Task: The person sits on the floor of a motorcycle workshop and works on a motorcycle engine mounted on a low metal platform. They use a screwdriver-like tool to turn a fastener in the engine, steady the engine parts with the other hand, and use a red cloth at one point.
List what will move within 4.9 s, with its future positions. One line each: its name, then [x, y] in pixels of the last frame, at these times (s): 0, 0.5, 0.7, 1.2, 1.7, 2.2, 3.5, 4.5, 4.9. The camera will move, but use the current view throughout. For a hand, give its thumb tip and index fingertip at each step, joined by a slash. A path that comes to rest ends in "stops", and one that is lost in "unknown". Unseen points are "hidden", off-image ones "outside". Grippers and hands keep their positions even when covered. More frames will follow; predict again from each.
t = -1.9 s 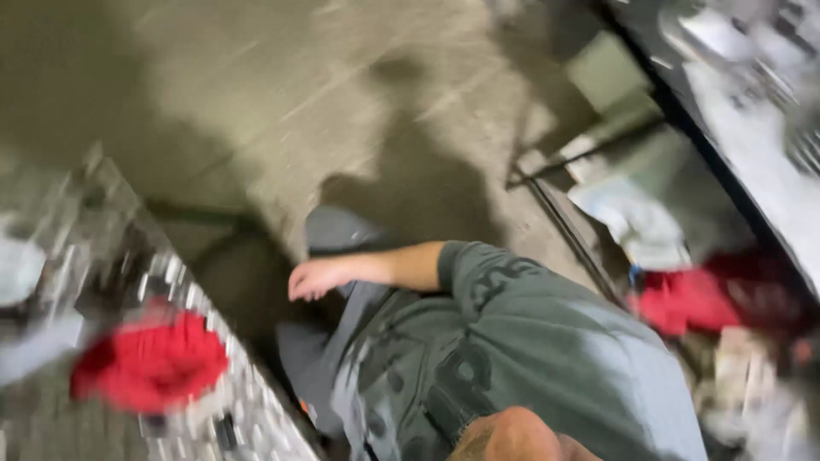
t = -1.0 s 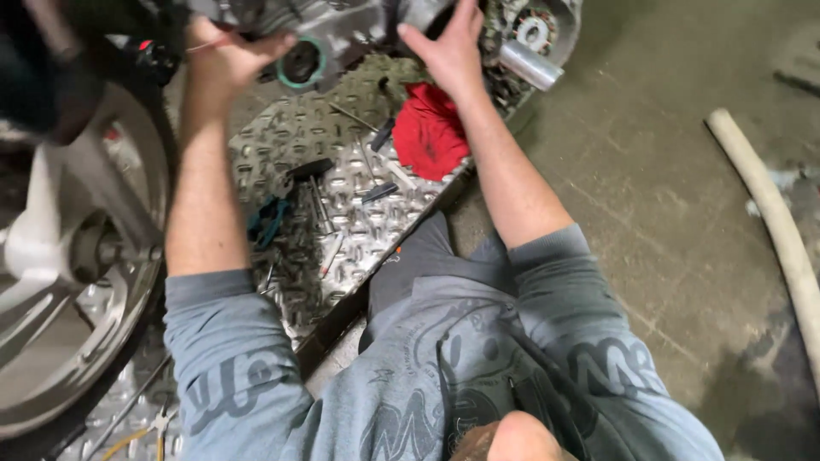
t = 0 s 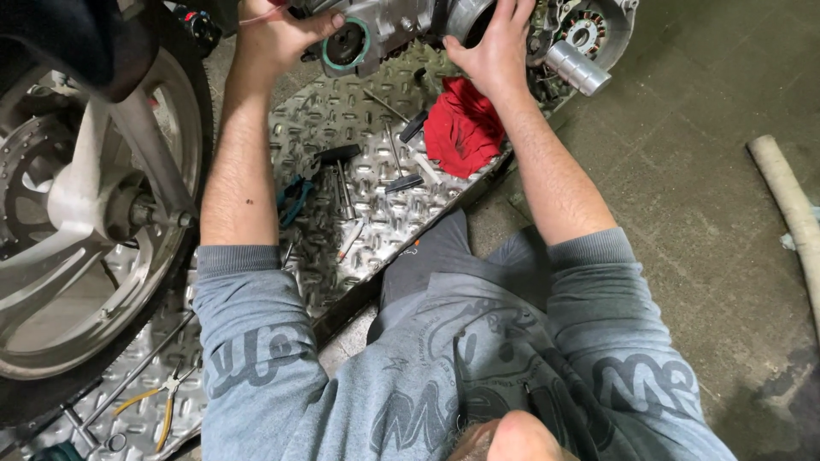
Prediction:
round metal flywheel rotor: [471, 18] [471, 18] [468, 15] [469, 8] [465, 13] [476, 9] [470, 1] [459, 14] [461, 13]
right hand: [451, 42]/outside [451, 43]/outside [448, 36]/outside [446, 23]/outside [451, 46]/outside [447, 27]/outside [446, 16]/outside [451, 56]/outside [446, 48]/outside

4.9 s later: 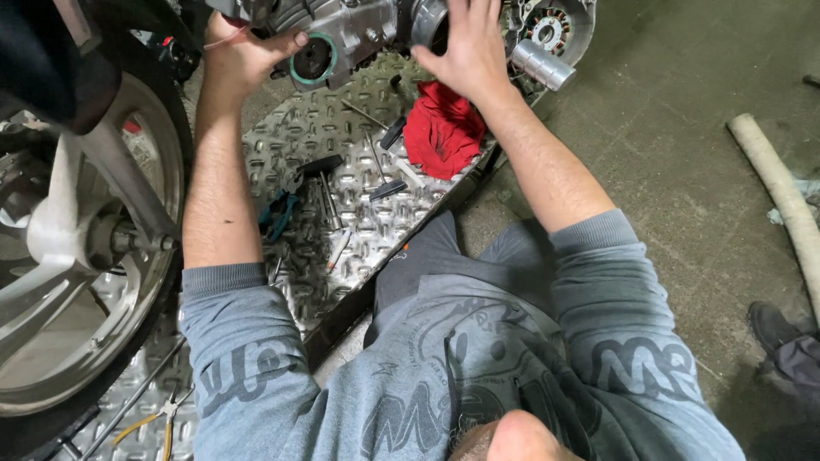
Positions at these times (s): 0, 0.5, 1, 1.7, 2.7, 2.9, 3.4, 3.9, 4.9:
right hand: [422, 58]/outside [429, 64]/[421, 3] [420, 56]/outside [409, 34]/outside [410, 48]/outside [410, 48]/outside [413, 52]/outside [415, 54]/outside [419, 59]/outside

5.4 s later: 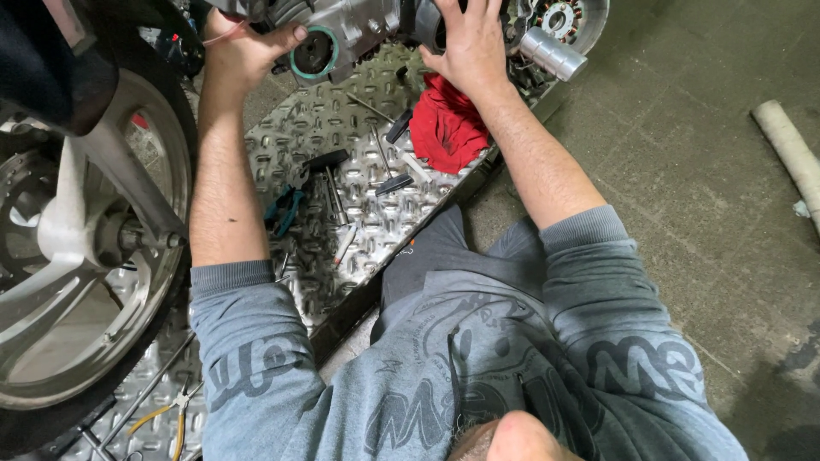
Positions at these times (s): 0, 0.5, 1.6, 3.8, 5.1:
round metal flywheel rotor: [433, 22] [433, 23] [433, 22] hidden outside
thin flat metal tool: [415, 168] [415, 168] [415, 168] [415, 168] [412, 151]
left hand: [303, 36]/[280, 3] [302, 35]/[279, 2] [302, 36]/outside [299, 34]/[282, 1] [203, 51]/outside

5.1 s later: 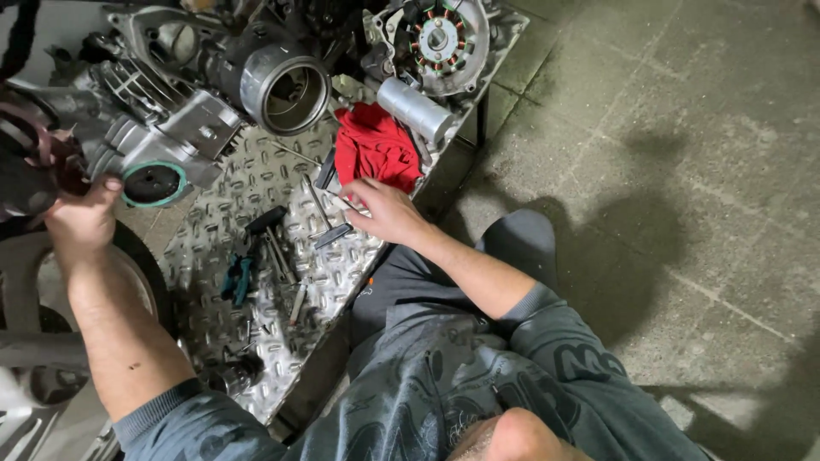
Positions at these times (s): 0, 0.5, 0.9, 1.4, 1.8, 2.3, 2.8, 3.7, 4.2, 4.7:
round metal flywheel rotor: [287, 91] [287, 91] [293, 88] [292, 93] [288, 102] [281, 111] [292, 93] [285, 104] stops
thin flat metal tool: [346, 204] [376, 208] stops
left hand: [119, 178]/[54, 140] [147, 191]/[151, 175] [220, 171]/[224, 173] [233, 169]/[233, 172] [236, 170]/[234, 170] [236, 170]/[235, 171] [228, 169]/[231, 172] stops
right hand: [347, 212]/[343, 192] [308, 129]/[335, 51] [306, 105]/[337, 20] [309, 100]/[341, 20] [319, 110]/[326, 31] [335, 123]/[298, 62] [313, 102]/[334, 20] [324, 113]/[310, 39] [328, 117]/[300, 48] [329, 118]/[298, 51]

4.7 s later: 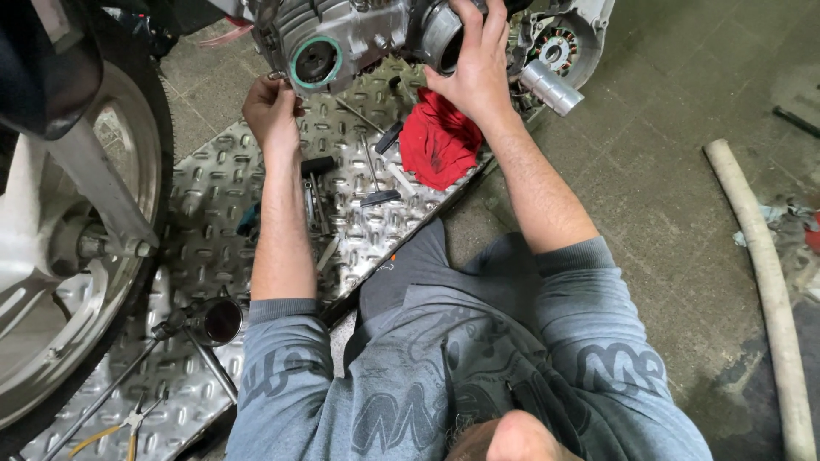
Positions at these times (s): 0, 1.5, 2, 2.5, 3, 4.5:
round metal flywheel rotor: [446, 35] [448, 34] [456, 30] [463, 31] [468, 30] [474, 45]
left hand: [284, 81]/[287, 85] [282, 80]/[284, 82] [281, 77]/[281, 83] [288, 67]/[288, 72] stops
right hand: [430, 71]/outside [430, 64]/outside [432, 73]/outside [434, 70]/outside [435, 69]/outside [402, 174]/[409, 166]

